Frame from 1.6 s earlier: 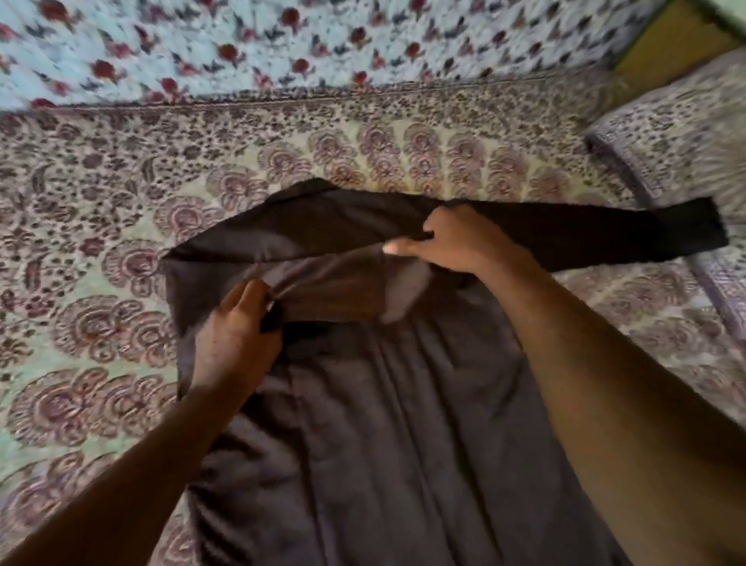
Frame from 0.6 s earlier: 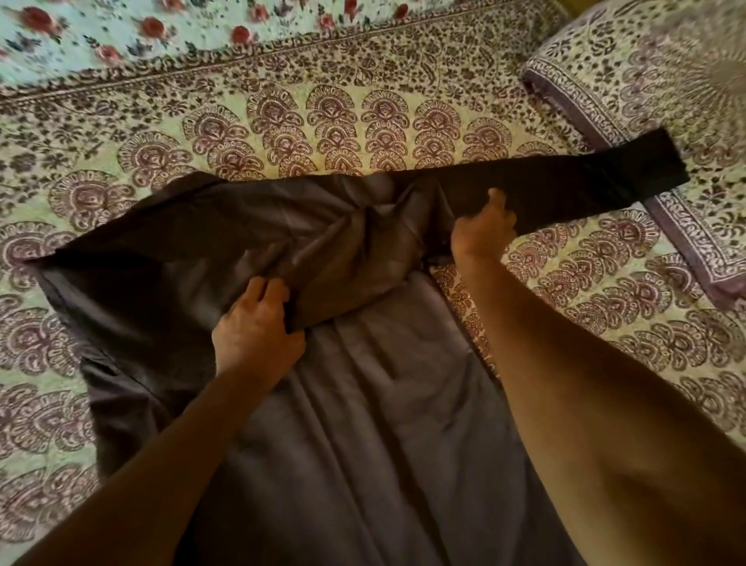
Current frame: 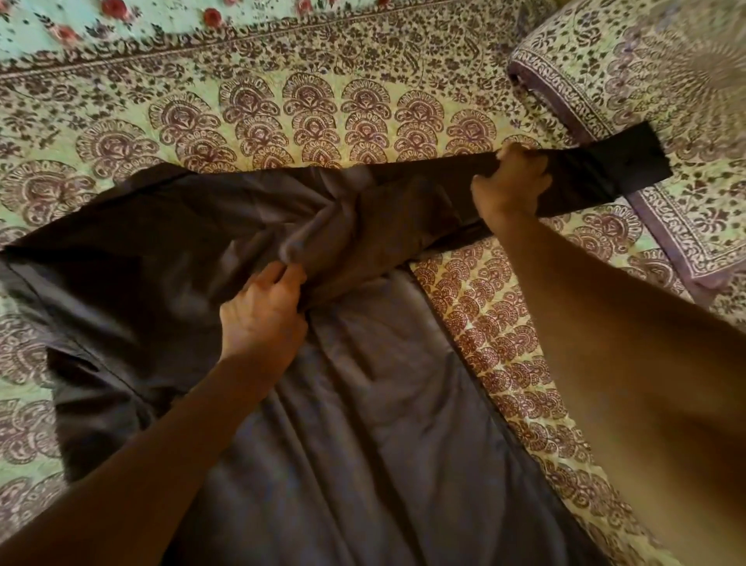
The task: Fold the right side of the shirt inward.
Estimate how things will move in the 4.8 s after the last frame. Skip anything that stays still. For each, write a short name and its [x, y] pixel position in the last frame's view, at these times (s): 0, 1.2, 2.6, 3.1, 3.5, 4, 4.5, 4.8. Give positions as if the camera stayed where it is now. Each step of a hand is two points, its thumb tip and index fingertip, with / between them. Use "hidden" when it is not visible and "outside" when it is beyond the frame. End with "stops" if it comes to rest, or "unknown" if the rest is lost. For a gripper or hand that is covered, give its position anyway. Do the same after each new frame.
dark brown long-sleeved shirt: [315, 368] [326, 377] [344, 405] [338, 403] [345, 389] [345, 380] stops
left hand: [291, 312]/[300, 278] [212, 432]/[200, 387] outside outside outside outside outside outside
right hand: [478, 182]/[494, 167] [277, 349]/[280, 295] outside outside outside/[215, 548] [172, 507]/[130, 464] [129, 394]/[103, 335] [107, 401]/[82, 345]

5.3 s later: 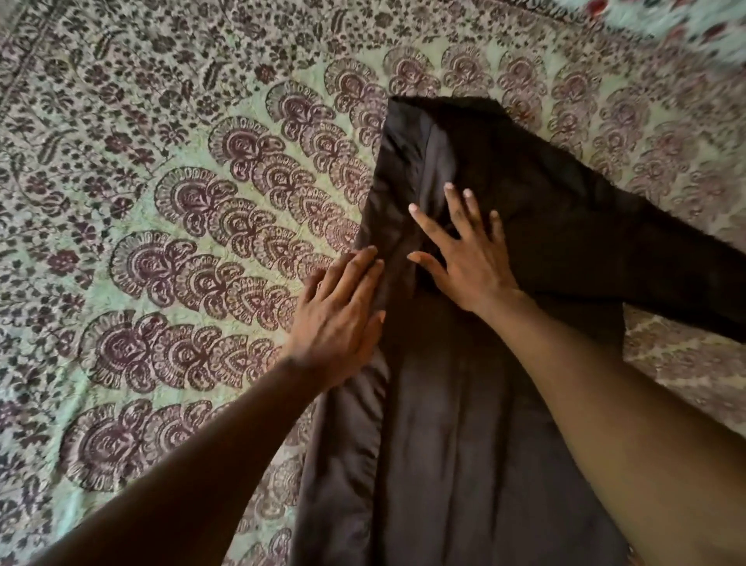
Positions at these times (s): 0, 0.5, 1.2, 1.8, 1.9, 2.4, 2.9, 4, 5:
dark brown long-sleeved shirt: [490, 350] [490, 350] [459, 329] [467, 337] [468, 339] [474, 346] [468, 350] [477, 357] [479, 362]
left hand: [380, 313]/[374, 261] [395, 293]/[392, 238] [478, 285]/[489, 248] [566, 284]/[509, 267] [534, 315]/[493, 284] [492, 344]/[526, 324] [446, 451]/[435, 423] [395, 562]/[382, 521] [366, 485]/[344, 449]
right hand: [414, 251]/[417, 206] [467, 187]/[484, 157] [649, 267]/[643, 252] [521, 423]/[516, 398] [523, 406]/[521, 390] [592, 391]/[624, 358] outside outside [436, 480]/[470, 468]

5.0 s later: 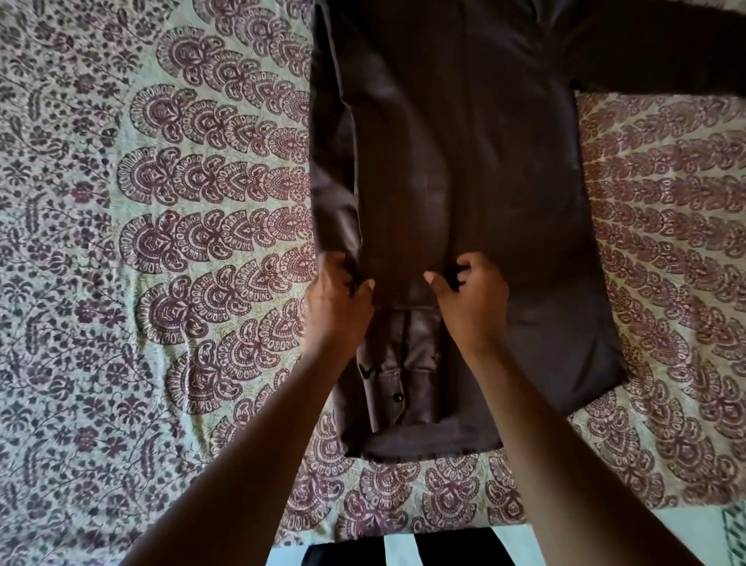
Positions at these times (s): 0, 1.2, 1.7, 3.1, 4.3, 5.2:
dark brown long-sleeved shirt: [455, 193] [449, 207] [446, 203] [450, 202] [457, 205] [460, 208]
left hand: [369, 287]/[345, 266] [385, 71]/[361, 71] [379, 72]/[374, 78] [354, 32]/[355, 34] [357, 35]/outside [352, 166]/[330, 156]
right hand: [426, 271]/[455, 261] [434, 142]/[441, 141] [442, 116]/[442, 141] [434, 126]/[433, 106] [419, 163]/[427, 142] [396, 232]/[402, 203]

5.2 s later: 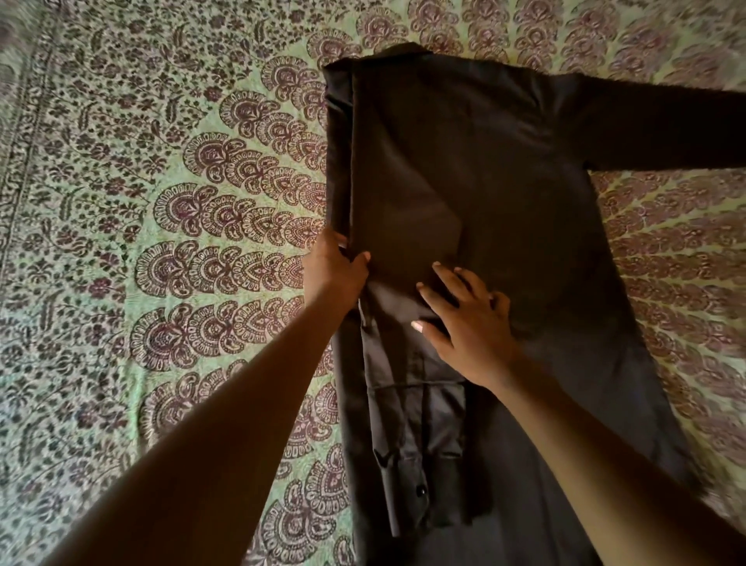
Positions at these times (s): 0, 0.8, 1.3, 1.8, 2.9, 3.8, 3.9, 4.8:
dark brown long-sleeved shirt: [478, 280] [480, 279] [481, 282] [474, 265] stops
left hand: [368, 254]/[346, 244] [368, 373]/[361, 365] [413, 467]/[394, 363] [413, 515]/[373, 368] [416, 448]/[380, 349] [403, 408]/[367, 294] [405, 414]/[370, 295] outside/[726, 182]
right hand: [417, 320]/[420, 287] [430, 415]/[427, 371] [436, 461]/[426, 397] [427, 398]/[400, 345] [398, 293]/[393, 242] [370, 199]/[371, 162] [371, 194]/[379, 156] outside

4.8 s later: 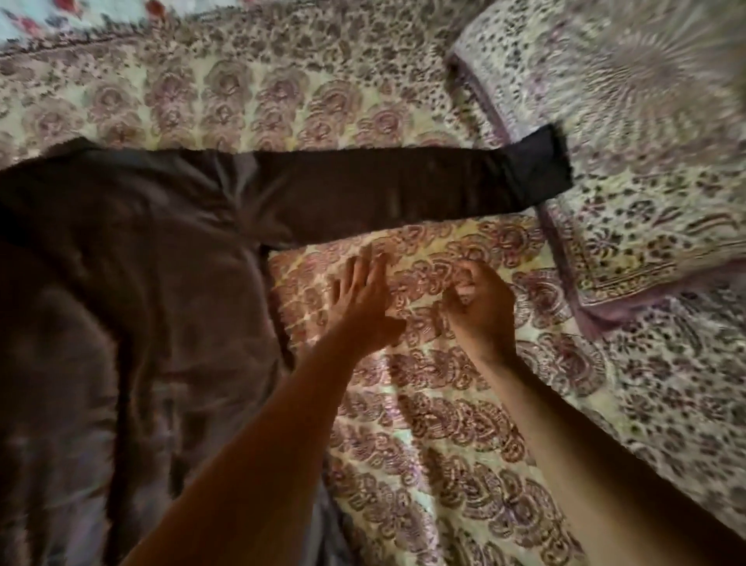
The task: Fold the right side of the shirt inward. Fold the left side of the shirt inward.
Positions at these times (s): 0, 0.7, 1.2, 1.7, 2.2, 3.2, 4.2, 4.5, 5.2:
dark brown long-sleeved shirt: [128, 350] [147, 329] [150, 372] [176, 374] [193, 337] [155, 346] [123, 372] [124, 393] [116, 396]
left hand: [409, 320]/[382, 249] [437, 324]/[396, 248] [284, 250]/[288, 249] outside outside outside [233, 380]/[209, 328] [222, 493]/[222, 465] outside/[207, 531]
right hand: [446, 285]/[459, 264] [466, 189]/[482, 175] [333, 336]/[313, 305] [217, 293]/[224, 266] [53, 326]/[61, 284] [123, 329]/[134, 303] outside/[258, 536] outside outside

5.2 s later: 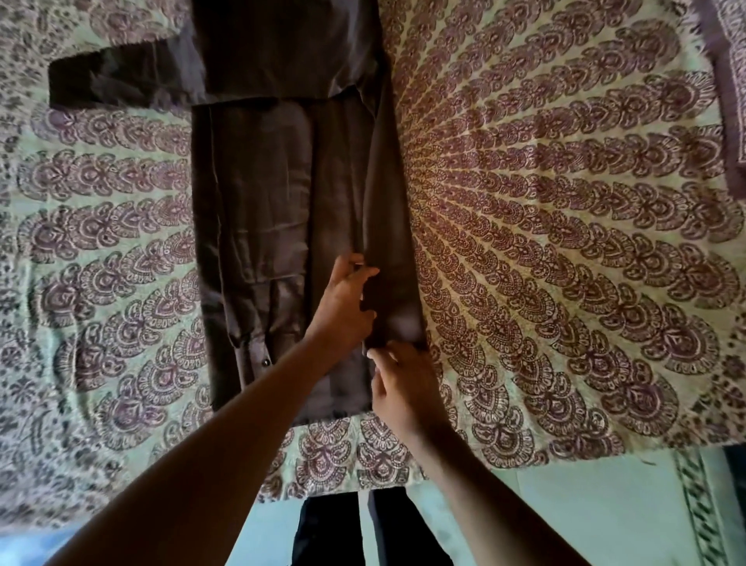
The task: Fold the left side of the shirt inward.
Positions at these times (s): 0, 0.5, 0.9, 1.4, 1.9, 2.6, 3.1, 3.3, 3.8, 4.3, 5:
left hand: [366, 318]/[373, 272] [370, 330]/[368, 248] [370, 333]/[356, 227] [367, 218]/[362, 201] [349, 89]/[338, 74] [362, 221]/[354, 211] [378, 283]/[362, 243] [385, 286]/[363, 241] [395, 301]/[363, 244] [395, 299]/[370, 243] [188, 132]/[168, 122]
right hand: [383, 377]/[372, 356] [385, 340]/[391, 305] [398, 287]/[387, 258] [383, 186]/[385, 157] [386, 188]/[385, 156] [383, 200]/[381, 160] [387, 219]/[363, 174] [377, 165]/[366, 117] [364, 148]/[350, 107] [359, 164]/[350, 119] [245, 133]/[240, 99]

